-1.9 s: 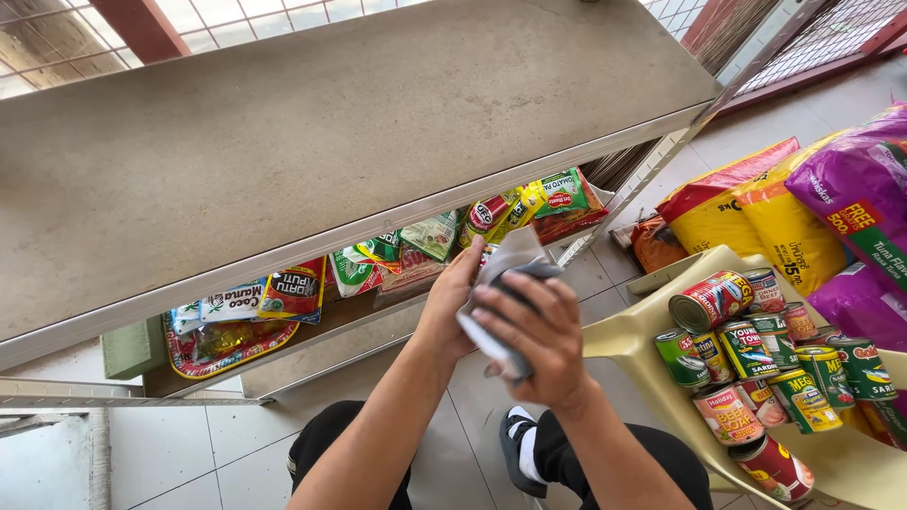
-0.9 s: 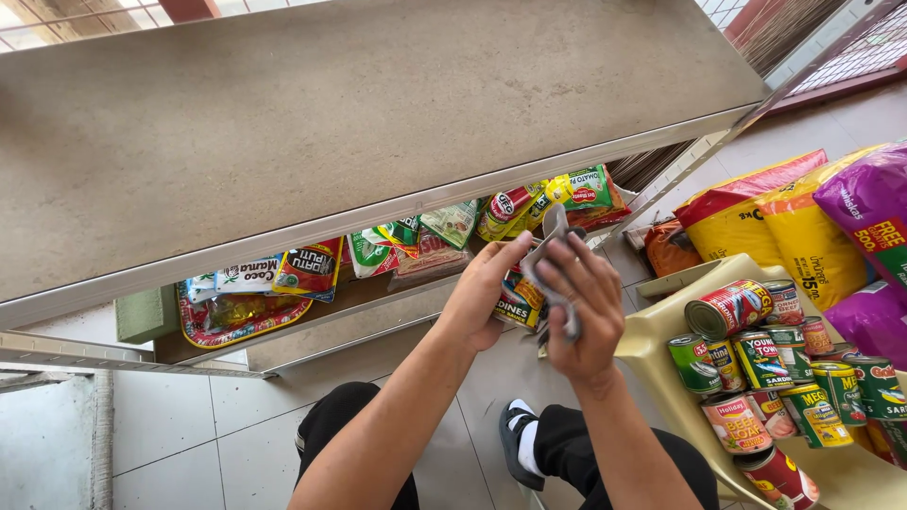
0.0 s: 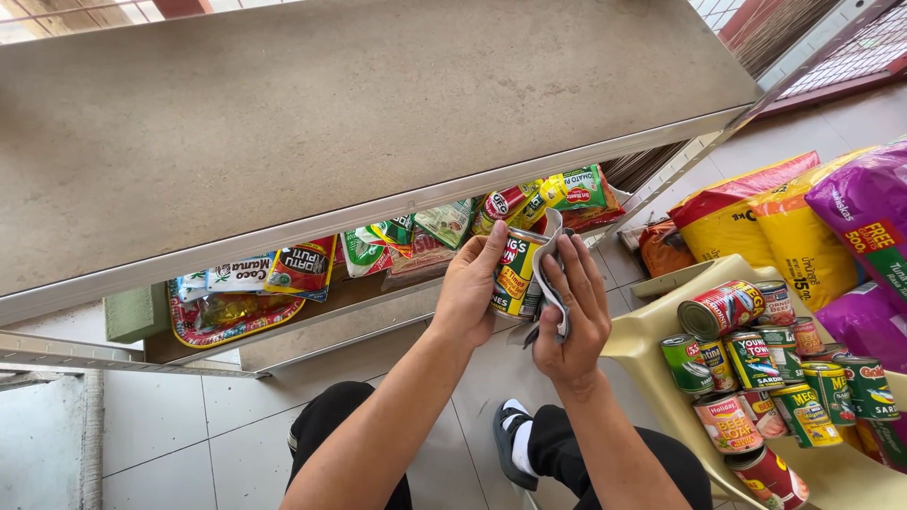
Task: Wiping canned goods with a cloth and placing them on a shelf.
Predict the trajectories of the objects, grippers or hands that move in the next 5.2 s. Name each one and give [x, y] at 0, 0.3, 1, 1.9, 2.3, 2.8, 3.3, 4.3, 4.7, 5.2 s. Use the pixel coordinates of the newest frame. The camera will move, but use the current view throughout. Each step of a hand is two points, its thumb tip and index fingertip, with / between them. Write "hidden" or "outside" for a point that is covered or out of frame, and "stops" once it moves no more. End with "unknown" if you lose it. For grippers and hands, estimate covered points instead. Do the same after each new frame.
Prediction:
Young's Town sardine can: [519, 273] [531, 271] [524, 272] [525, 271] [516, 260] [521, 259] [538, 287] [515, 251] [527, 290] [509, 268]
grey and white cloth: [550, 276] [560, 272] [550, 281] [589, 288] [532, 301] [529, 308] [599, 274] [512, 311] [581, 270] [612, 270]
left hand: [494, 224]/[509, 238] [526, 245]/[522, 240] [506, 236]/[532, 242] [516, 237]/[534, 242] [499, 232]/[531, 241] [505, 233]/[531, 252] [533, 252]/[550, 257] [489, 220]/[531, 257] [514, 231]/[553, 246] [482, 215]/[528, 237]
right hand: [551, 299]/[547, 254] [561, 288]/[563, 242] [559, 288]/[547, 251] [658, 279]/[623, 264] [544, 338]/[513, 291] [510, 359]/[495, 316] [627, 261]/[613, 233] [501, 363]/[486, 318] [611, 271]/[601, 230] [679, 253]/[637, 229]

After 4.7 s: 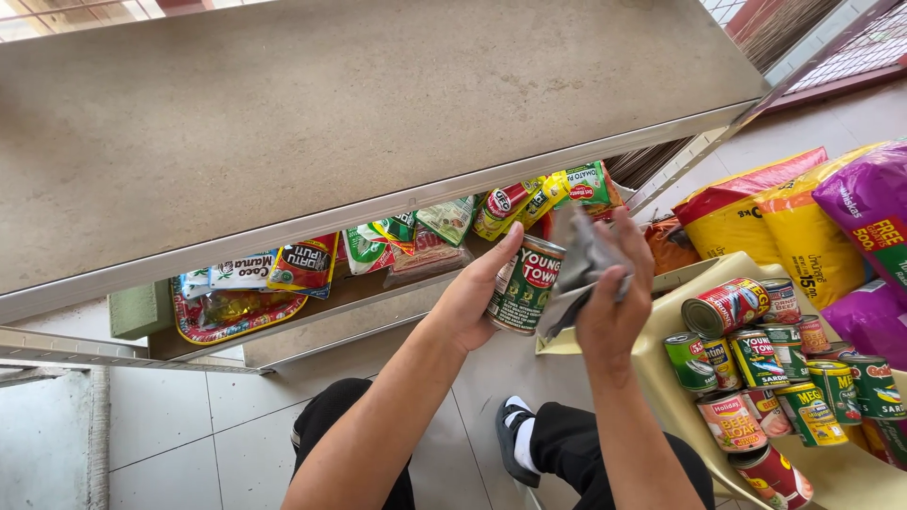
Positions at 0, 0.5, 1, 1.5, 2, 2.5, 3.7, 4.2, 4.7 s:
Young's Town sardine can: [526, 285] [508, 263] [498, 252] [512, 266] [526, 282] hidden [497, 268] [507, 263] [536, 294]
grey and white cloth: [581, 265] [613, 265] [519, 292] [528, 288] [612, 262] [522, 298] [525, 287] [531, 289] [583, 273]
left hand: [514, 225]/[553, 240] [482, 209]/[528, 231] [469, 210]/[527, 227] [475, 215]/[538, 234] [514, 226]/[550, 248] [500, 221]/[531, 233] [503, 224]/[518, 236] [513, 232]/[528, 237] [531, 239]/[549, 250]
right hand: [611, 266]/[602, 225] [682, 248]/[639, 225] [555, 344]/[534, 292] [525, 345]/[510, 301] [634, 264]/[619, 249] [525, 370]/[498, 316] [538, 333]/[525, 302] [532, 321]/[520, 288] [601, 263]/[590, 254]

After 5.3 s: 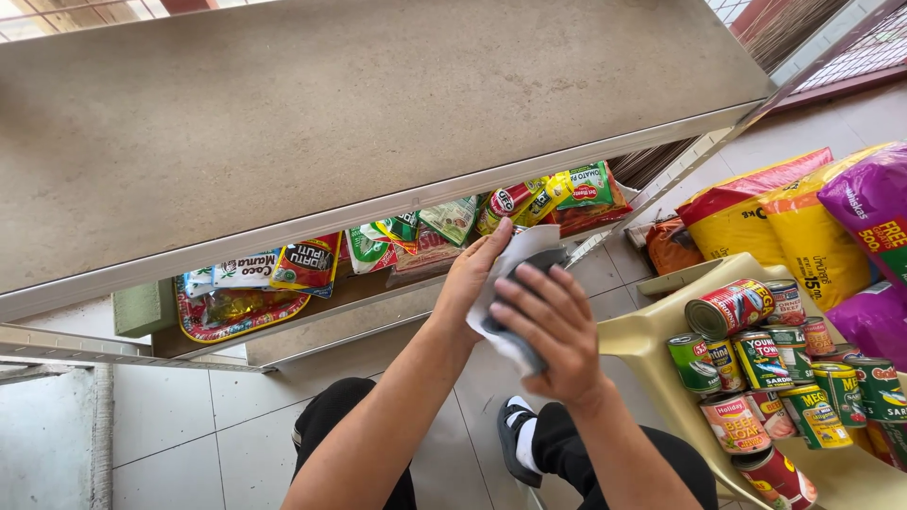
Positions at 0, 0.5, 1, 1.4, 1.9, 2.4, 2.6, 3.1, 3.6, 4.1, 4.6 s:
Young's Town sardine can: hidden hidden [538, 289] [523, 266] [507, 240] [529, 281] [514, 270] [503, 255] [526, 283] [519, 277] [534, 284]
grey and white cloth: [519, 290] [528, 304] [599, 264] [520, 281] [516, 289] [593, 261] [575, 275] [526, 304] [563, 273] [543, 287] [596, 286]
left hand: [501, 221]/[524, 231] [508, 230]/[523, 240] [522, 233]/[549, 250] [484, 221]/[533, 239] [486, 221]/[526, 237] [508, 231]/[540, 248] [488, 225]/[522, 229] [479, 216]/[520, 224] [508, 232]/[540, 244] [509, 230]/[537, 244] [516, 231]/[544, 246]
right hand: [514, 364]/[496, 304] [507, 362]/[493, 325] [629, 255]/[628, 238] [527, 338]/[518, 284] [507, 348]/[493, 300] [613, 258]/[595, 258] [606, 290]/[589, 241] [536, 358]/[515, 317] [573, 298]/[558, 252] [551, 333]/[522, 284] [638, 310]/[609, 256]

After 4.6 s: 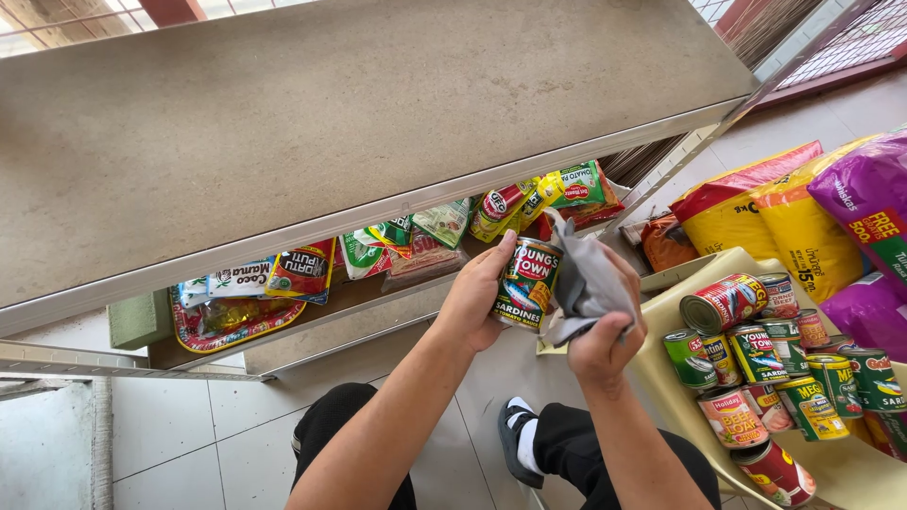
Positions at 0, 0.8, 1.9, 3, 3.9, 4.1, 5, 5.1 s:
Young's Town sardine can: [527, 283] hidden hidden [523, 290] [557, 251] [624, 145] [616, 48] [616, 47]
grey and white cloth: [588, 283] [520, 295] [509, 301] [602, 271] [617, 274] stops
left hand: [507, 231]/[536, 245] [500, 231]/[506, 246] [489, 227]/[491, 239] [502, 239]/[545, 253] [618, 241]/[606, 201] [733, 143]/[699, 79] [734, 127]/[691, 69] [746, 125]/[690, 71]
right hand: [629, 306]/[600, 253] [543, 375]/[509, 316] [526, 368]/[496, 322] [650, 262]/[619, 290] [679, 242]/[639, 242] [697, 242]/[654, 239] [693, 236]/[651, 237] [693, 235]/[644, 234]

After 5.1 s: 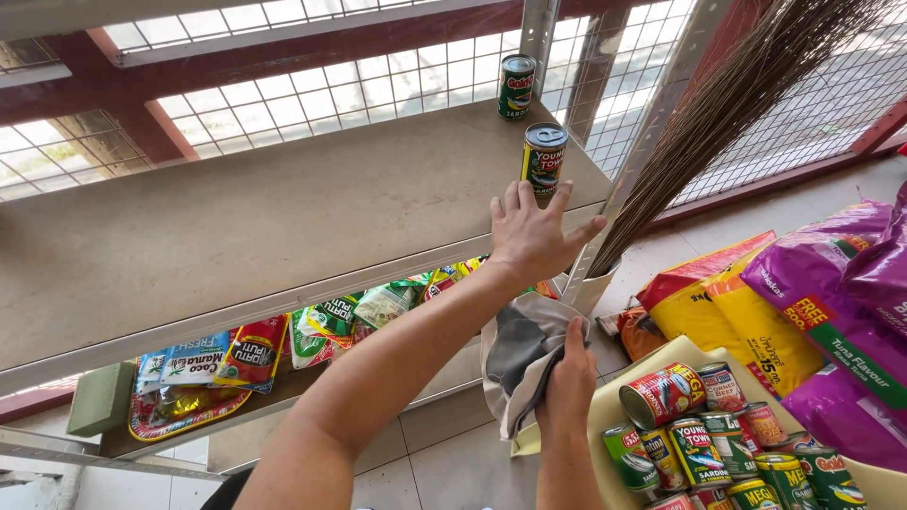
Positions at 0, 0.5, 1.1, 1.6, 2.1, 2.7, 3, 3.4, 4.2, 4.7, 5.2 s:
Young's Town sardine can: [543, 160] [536, 118] [538, 108] [550, 131] [550, 131] [550, 131] [550, 131] [550, 131] [550, 131] hidden hidden
grey and white cloth: [527, 354] [528, 357] [517, 363] [510, 441] [486, 433] [464, 425] [504, 450] [563, 487] [406, 381] [442, 385] [527, 357]
Young's Town sardine can: [697, 453] [697, 453] [697, 453] [697, 453] [697, 453] [763, 446] [778, 433] [630, 365] [510, 366] [455, 367] [474, 365]
left hand: [604, 223]/[567, 182] [580, 159]/[545, 135] [583, 155]/[554, 123] [679, 302]/[672, 265] [742, 492]/[732, 468] [747, 489]/[778, 412] [762, 483]/[778, 399] [616, 411]/[613, 313] [419, 419]/[421, 331] [433, 398]/[454, 337] [463, 405]/[467, 330]
right hand: [584, 318]/[552, 319] [584, 323]/[559, 330] [565, 325]/[542, 338] [478, 383]/[486, 405] [453, 408]/[454, 382] [510, 484]/[511, 456] [529, 452]/[529, 426] [502, 434]/[499, 407] [408, 423]/[420, 383] [445, 398]/[422, 375] [585, 365]/[560, 328]

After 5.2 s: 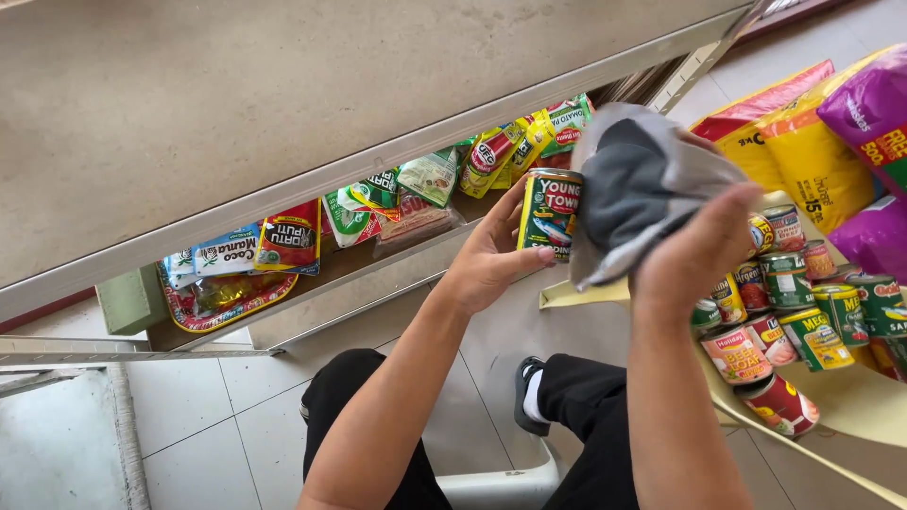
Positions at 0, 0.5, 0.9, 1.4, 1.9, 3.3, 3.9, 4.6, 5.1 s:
grey and white cloth: [645, 191] [538, 220] [596, 220] [573, 225] [592, 217] [549, 231] [598, 226] stops
Young's Town sardine can: [551, 214] [517, 248] [551, 239] [534, 237] [545, 247] [527, 228] [539, 250] [540, 253] [540, 245]
left hand: [548, 258]/[536, 175] [512, 227]/[530, 194] [521, 216]/[547, 198] [515, 214]/[545, 198] [528, 224]/[544, 201] [506, 208]/[531, 205] [525, 219]/[546, 211] [518, 213]/[543, 214] [523, 214]/[543, 206]
right hand: [750, 188]/[689, 151] [517, 275]/[510, 210] [589, 192]/[596, 179] [540, 249]/[561, 200] [546, 233]/[577, 186] [520, 271]/[562, 199] [556, 238]/[573, 210] [564, 226]/[583, 208] [567, 225]/[589, 201]

